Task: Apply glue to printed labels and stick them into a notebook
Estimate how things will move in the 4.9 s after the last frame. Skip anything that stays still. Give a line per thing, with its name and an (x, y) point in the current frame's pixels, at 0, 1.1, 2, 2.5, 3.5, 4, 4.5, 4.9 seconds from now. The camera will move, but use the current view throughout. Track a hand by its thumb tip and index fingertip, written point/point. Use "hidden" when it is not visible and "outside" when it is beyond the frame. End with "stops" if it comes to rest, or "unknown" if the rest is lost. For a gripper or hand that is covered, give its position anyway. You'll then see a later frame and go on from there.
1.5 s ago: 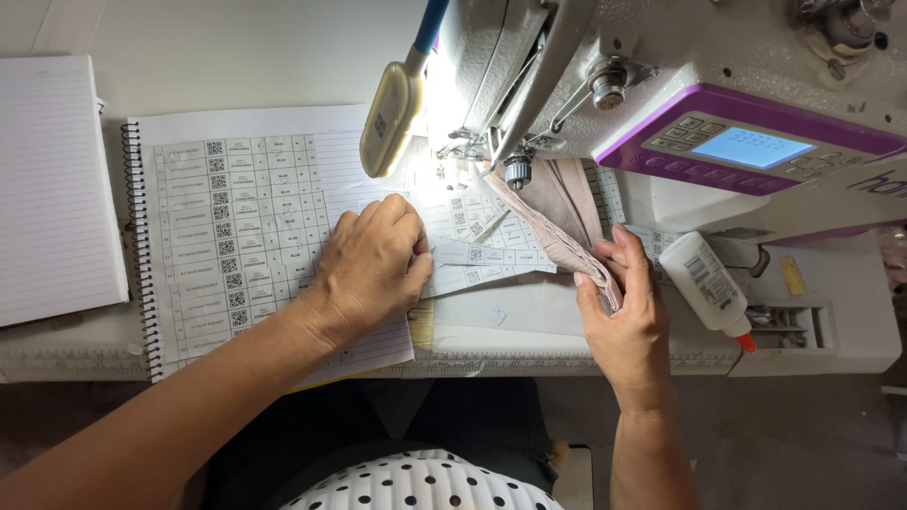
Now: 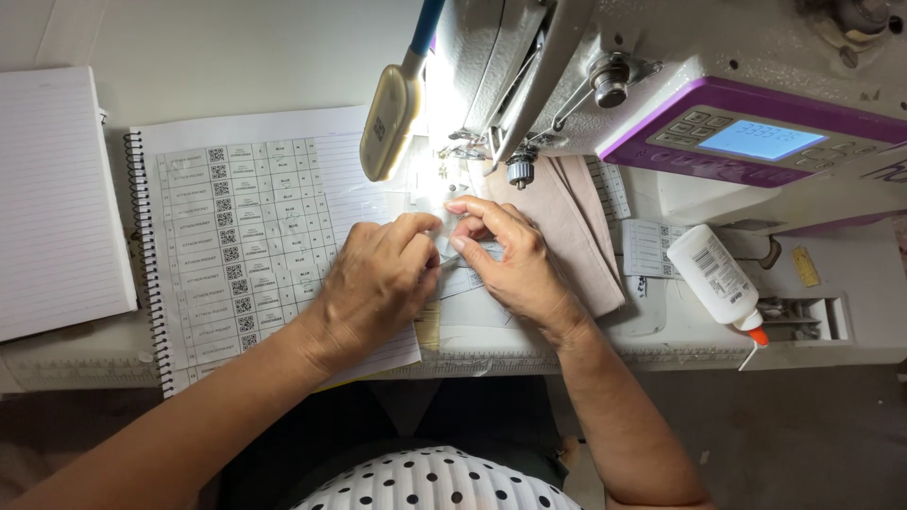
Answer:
stack of pale pink fabric pieces: (567, 227) (567, 227) (567, 227) (553, 208) (588, 230) (573, 222) (553, 226) (553, 226)
loose printed label strip: (448, 244) (459, 270) (490, 278) (503, 281) hidden hidden hidden hidden
left hand: (434, 269)/(424, 266) (450, 294)/(443, 295) (480, 321)/(469, 321) (488, 319)/(474, 320) (499, 262)/(497, 239) (478, 215)/(489, 195) (483, 208)/(482, 200) (496, 258)/(527, 214)
right hand: (450, 240)/(447, 207) (459, 254)/(452, 205) (501, 245)/(494, 210) (565, 270)/(570, 230) (620, 251)/(638, 218) (599, 254)/(618, 223) (593, 161)/(593, 153) (608, 152)/(612, 131)

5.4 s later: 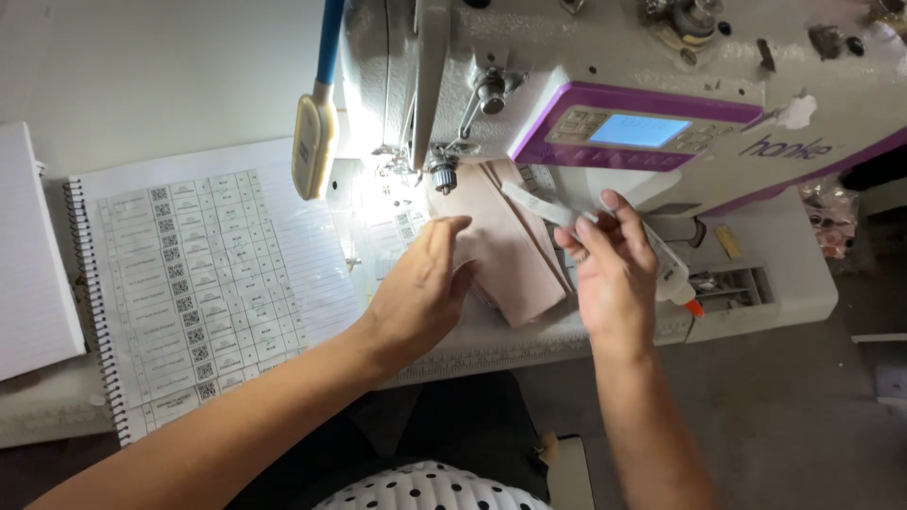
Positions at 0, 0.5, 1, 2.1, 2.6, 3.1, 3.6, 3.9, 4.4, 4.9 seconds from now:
printed QR label strip: (546, 210) (487, 299) (466, 301) (442, 309) (435, 317) (436, 320) (445, 328) (457, 351) (448, 364) (442, 344)
left hand: (479, 262)/(472, 219) (443, 316)/(451, 290) (400, 301)/(422, 300) (368, 312)/(387, 317) (364, 321)/(376, 341) (366, 322)/(376, 344) (373, 345)/(382, 360) (380, 410)/(386, 414) (377, 421)/(380, 423) (375, 385)/(372, 383)
right hand: (585, 218)/(603, 191) (557, 291)/(573, 254) (532, 295)/(551, 256) (522, 297)/(547, 255) (515, 303)/(541, 259) (515, 304)/(543, 260) (523, 310)/(548, 267) (521, 317)/(538, 272) (512, 313)/(534, 269) (514, 311)/(537, 267)

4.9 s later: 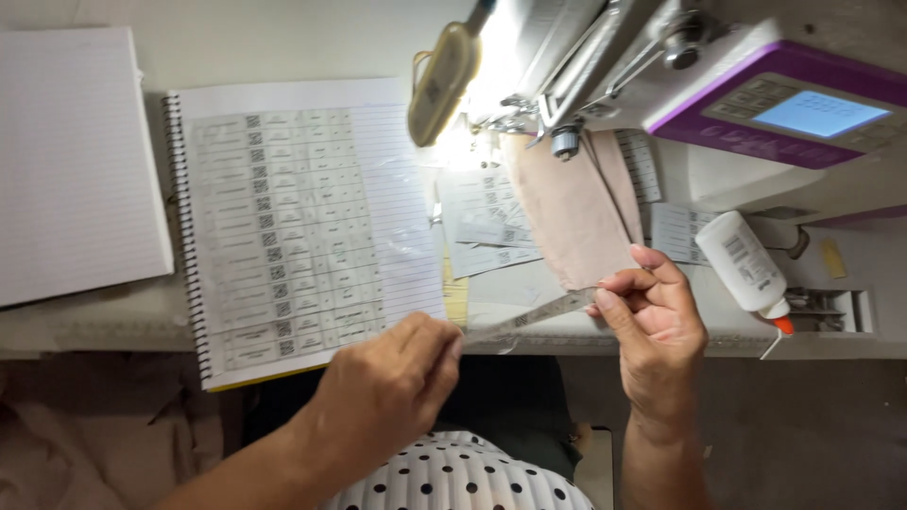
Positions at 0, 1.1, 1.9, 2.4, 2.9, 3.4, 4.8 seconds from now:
stack of pale pink fabric pieces: (574, 208) (588, 201) (623, 192) (612, 222) (589, 270) (562, 257) (550, 270)
printed QR label strip: (527, 317) (560, 236) hidden hidden hidden hidden hidden
left hand: (461, 348)/(457, 345) (518, 254)/(548, 231) (521, 254)/(558, 225) (573, 254)/(585, 227) (596, 237)/(611, 218) (569, 231)/(580, 216) (587, 189)/(567, 182)
right hand: (602, 294)/(635, 252) (576, 277)/(632, 215) (649, 243)/(685, 203) (681, 204)/(684, 178) (659, 169)/(671, 170) (663, 180)/(663, 185) (661, 156)/(660, 161)

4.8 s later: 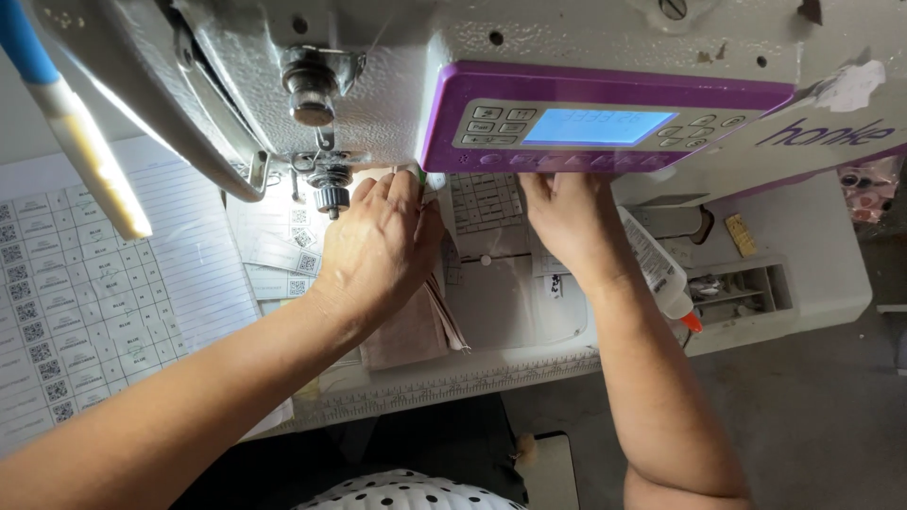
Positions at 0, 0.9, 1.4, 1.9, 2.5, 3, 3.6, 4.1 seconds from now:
left hand: (436, 217)/(415, 211) (439, 210)/(419, 200) (433, 211)/(410, 210) (453, 220)/(422, 205) (430, 209)/(411, 207) (426, 207)/(412, 206) (437, 214)/(425, 206) (484, 249)/(478, 218)
right hand: (516, 164)/(521, 168) (488, 149)/(492, 140) (489, 164)/(493, 158) (467, 139)/(462, 128) (507, 205)/(505, 189) (505, 215)/(490, 182) (545, 222)/(555, 161) (535, 221)/(542, 178)

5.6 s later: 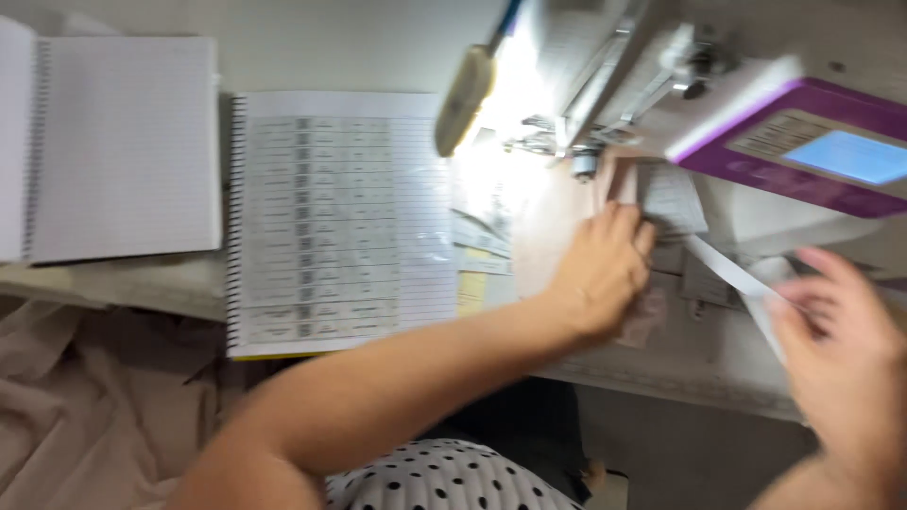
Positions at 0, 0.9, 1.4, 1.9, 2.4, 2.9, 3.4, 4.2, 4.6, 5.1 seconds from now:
printed QR label strip: (734, 275) (468, 362) (442, 314) (544, 299) hidden hidden hidden hidden hidden hidden
left hand: (638, 278)/(642, 234) (475, 388)/(488, 351) (452, 342)/(442, 315) (547, 319)/(563, 268) (649, 249)/(667, 199) (623, 189)/(619, 158) (632, 189)/(632, 155) (631, 204)/(649, 157) (643, 195)/(643, 160) (634, 197)/(641, 154)
right hand: (768, 303)/(793, 253) (505, 336)/(514, 294) (460, 268)/(464, 226) (702, 249)/(712, 221) (695, 208)/(704, 189) (725, 208)/(724, 195) (694, 214)/(687, 188) (768, 250)/(792, 211) (720, 237)/(745, 174) (711, 219)/(719, 199)

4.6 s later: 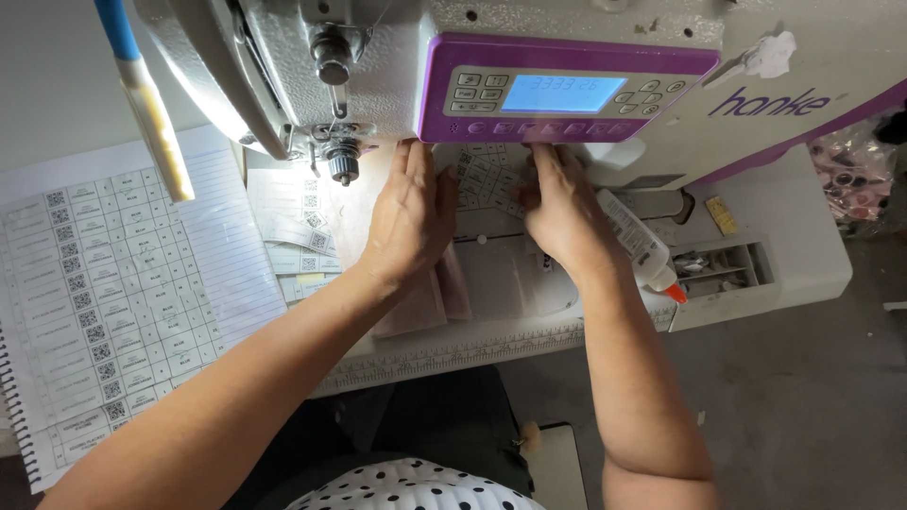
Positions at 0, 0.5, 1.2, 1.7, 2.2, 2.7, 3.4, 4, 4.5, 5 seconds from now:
left hand: (451, 172)/(439, 138) (442, 177)/(431, 134) (435, 177)/(414, 130) (430, 175)/(419, 134) (432, 171)/(420, 141) (440, 171)/(419, 135) (424, 176)/(417, 146) (429, 177)/(408, 136) (420, 173)/(411, 136) (422, 180)/(416, 141)
right hand: (528, 193)/(526, 128) (520, 177)/(521, 156) (495, 125)/(486, 105) (511, 173)/(504, 154) (526, 231)/(521, 214) (531, 243)/(526, 227) (525, 238)/(520, 226) (494, 148)/(488, 138) (507, 140)/(500, 133) (522, 183)/(497, 147)

